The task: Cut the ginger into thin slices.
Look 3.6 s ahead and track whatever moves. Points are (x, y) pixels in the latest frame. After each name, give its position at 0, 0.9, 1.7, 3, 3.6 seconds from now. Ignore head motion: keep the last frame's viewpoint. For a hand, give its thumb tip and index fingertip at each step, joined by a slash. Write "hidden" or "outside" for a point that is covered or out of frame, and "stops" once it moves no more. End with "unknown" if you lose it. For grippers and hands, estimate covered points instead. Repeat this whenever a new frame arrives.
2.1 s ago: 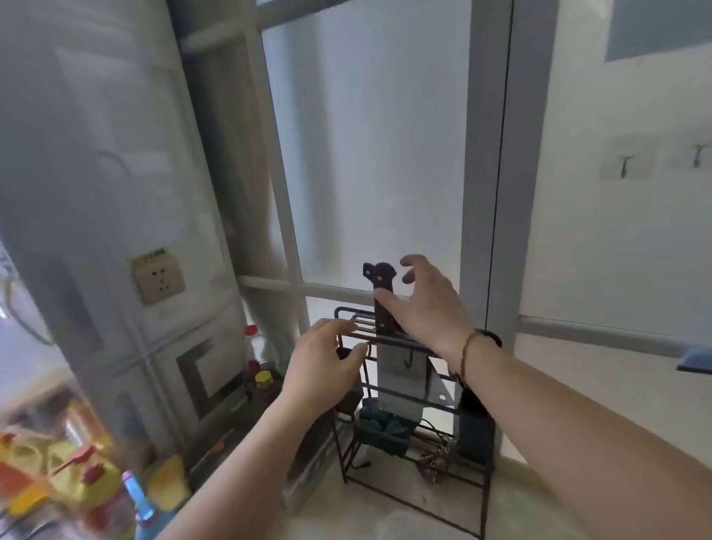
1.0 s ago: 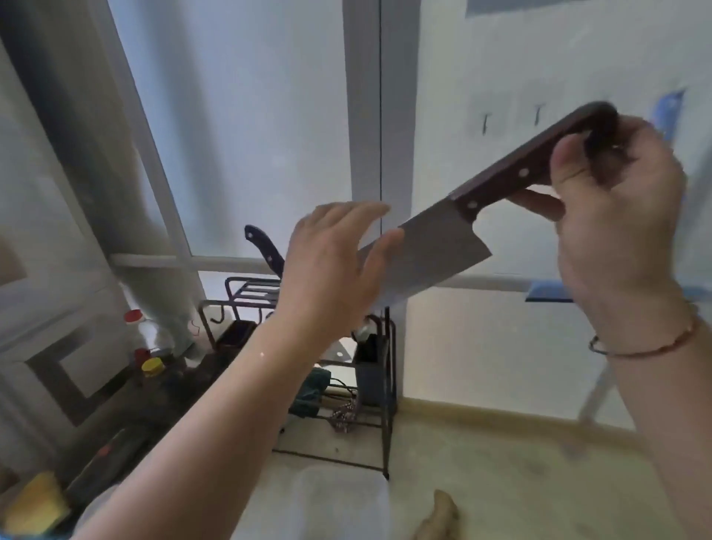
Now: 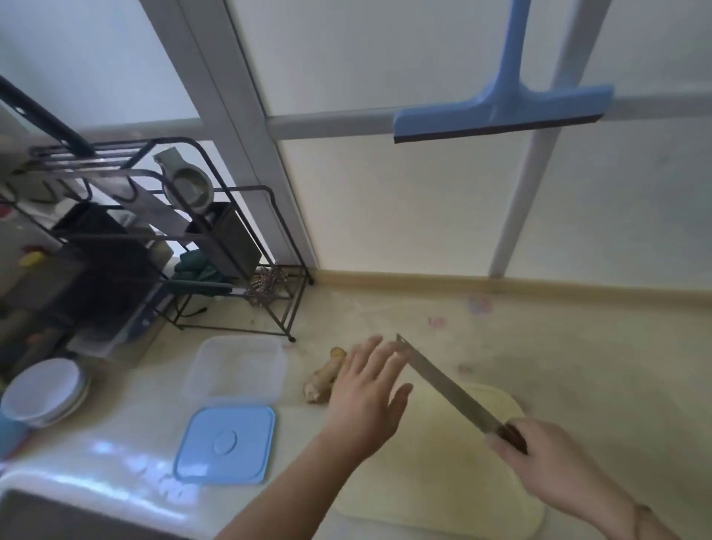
cleaver with wooden handle: (467, 405) (509, 412) (509, 434) (457, 466) (471, 488)
ginger root: (324, 376) (441, 446) (437, 460) (429, 446) (430, 448)
left hand: (405, 384)/(405, 359) (430, 474)/(438, 434) (418, 470)/(429, 428) (429, 447)/(412, 413) (425, 448)/(411, 413)
right hand: (482, 433)/(518, 457) (523, 448)/(554, 491) (526, 471)/(556, 518) (482, 488)/outside (509, 528)/outside

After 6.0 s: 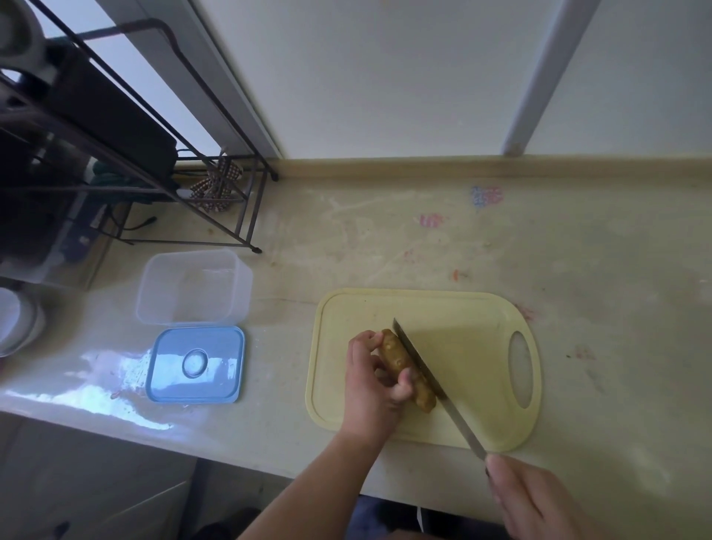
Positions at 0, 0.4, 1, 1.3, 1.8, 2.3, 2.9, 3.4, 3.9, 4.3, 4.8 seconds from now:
cleaver with wooden handle: hidden hidden (429, 381) (437, 376) (488, 355) (502, 361) (504, 359) (502, 361) (497, 357) (469, 354) (488, 394)
ginger root: (407, 370) (406, 370) (403, 364) (409, 365) (408, 342) (398, 346) (360, 343) (390, 352) (390, 352) (390, 352) (413, 352)
long thin strip of ginger peel: hidden hidden hidden hidden (446, 351) (446, 351) (446, 351) (444, 350) (430, 324) (370, 305) (369, 305)
left hand: (414, 367)/(387, 334) (414, 367)/(390, 336) (420, 360)/(386, 331) (417, 368)/(387, 335) (401, 327)/(372, 315) (392, 353)/(385, 335) (428, 325)/(424, 307) (428, 318)/(447, 319) (417, 306)/(421, 302) (353, 298)/(354, 290) (415, 376)/(416, 340)

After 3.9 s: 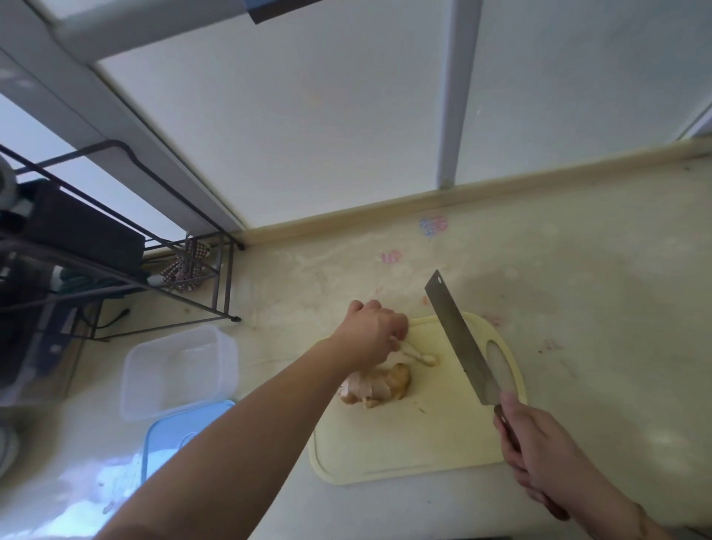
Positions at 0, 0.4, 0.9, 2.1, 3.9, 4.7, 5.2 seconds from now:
cleaver with wooden handle: (475, 367) (451, 371) (478, 405) (455, 411) (455, 411) (451, 403) (449, 407)
ginger root: (376, 385) (376, 385) (400, 382) (426, 389) stops
long thin strip of ginger peel: (413, 352) (354, 346) stops
left hand: (396, 338)/(400, 332) (337, 343)/(336, 336) (410, 405)/(403, 370) (431, 404)/(425, 384) (427, 396)/(419, 388) (426, 398)/(418, 384) (423, 396)/(414, 390)
right hand: (496, 392)/(510, 443) (473, 391)/(490, 443) (501, 434)/(515, 482) (490, 443)/(495, 492) (494, 446)/(490, 499) (477, 433)/(501, 483) (482, 437)/(487, 480)

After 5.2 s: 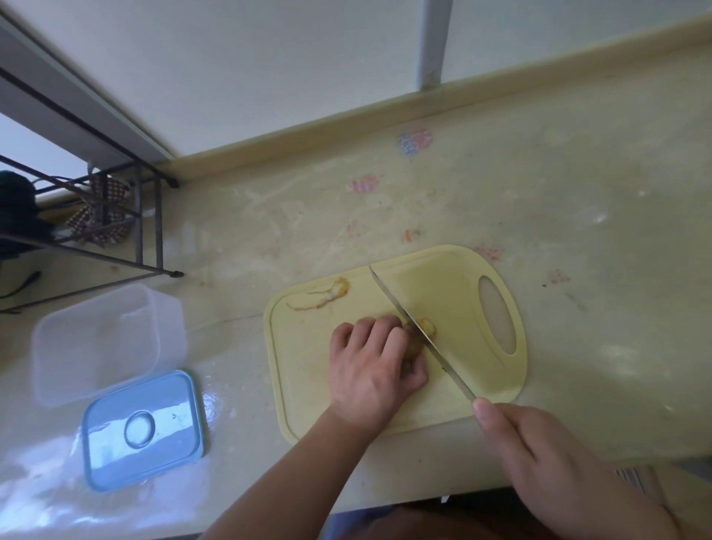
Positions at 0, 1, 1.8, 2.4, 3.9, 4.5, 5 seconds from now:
cleaver with wooden handle: (443, 360) (440, 363) (436, 357) (438, 368) (420, 330) (433, 361) (420, 332)
right hand: (488, 398)/(487, 436) (489, 408)/(483, 441) (478, 407)/(505, 451) (486, 420)/(499, 462) (449, 366)/(473, 414) (474, 404)/(506, 455) (449, 369)/(477, 419)

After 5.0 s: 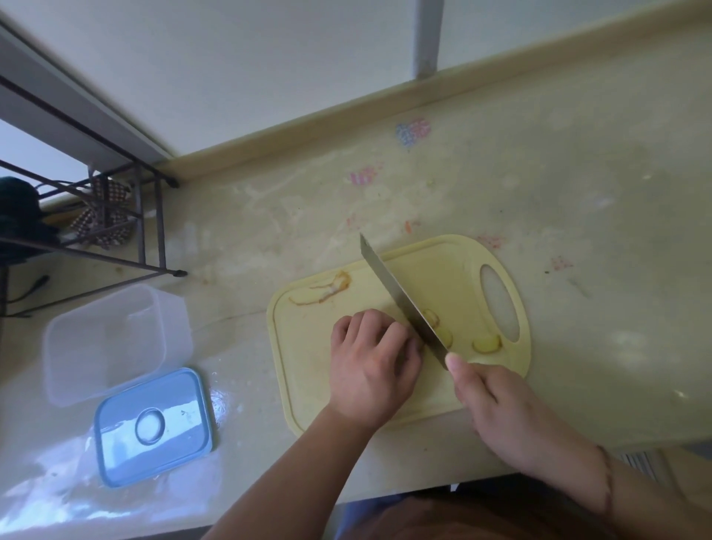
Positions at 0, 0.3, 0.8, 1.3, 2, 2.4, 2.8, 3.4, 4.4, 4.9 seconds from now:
cleaver with wooden handle: (421, 322) (441, 314) (431, 349) (422, 342) (420, 337) (420, 345) (404, 323) (417, 341) (419, 341) (421, 352)
right hand: (450, 358)/(480, 407) (471, 341)/(499, 403) (472, 396)/(501, 444) (457, 376)/(489, 436) (459, 375)/(489, 426) (461, 392)/(501, 444) (436, 358)/(464, 408) (457, 382)/(491, 441) (462, 387)/(490, 441) (463, 390)/(495, 457)

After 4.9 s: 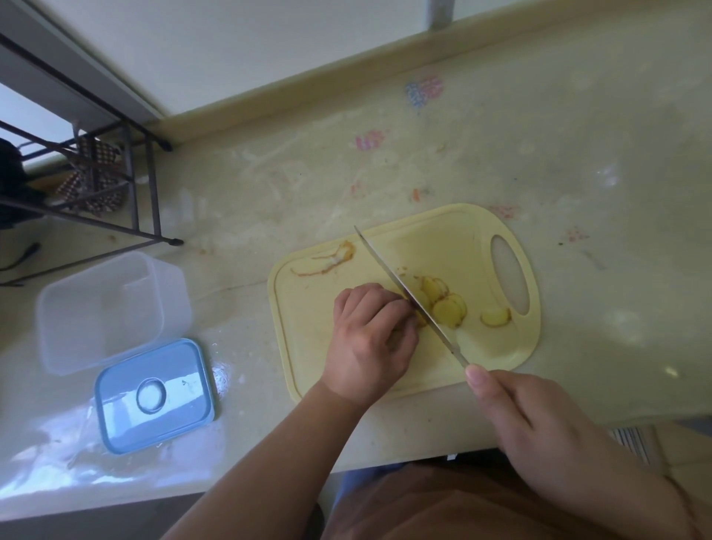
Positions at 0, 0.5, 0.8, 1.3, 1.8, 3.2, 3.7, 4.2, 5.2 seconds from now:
cleaver with wooden handle: (432, 323) (429, 322) (418, 305) (411, 282) (423, 317) (419, 304) (395, 271) (450, 260) (553, 248)
ginger root: (413, 317) (413, 318) (412, 319) (404, 321) (405, 322) (407, 318) (402, 323) (395, 317) (423, 298)
left hand: (406, 310)/(404, 309) (406, 309)/(406, 309) (406, 309)/(408, 309) (407, 312)/(405, 311) (404, 311)/(403, 313) (406, 311)/(405, 310) (408, 308)/(402, 314) (402, 307)/(400, 294) (425, 275)/(444, 261)
right hand: (477, 361)/(505, 428) (470, 364)/(497, 427) (453, 354)/(479, 404) (435, 317)/(455, 375) (459, 367)/(489, 419) (456, 350)/(481, 409) (421, 304)/(440, 361) (482, 266)/(490, 338) (597, 267)/(591, 345)

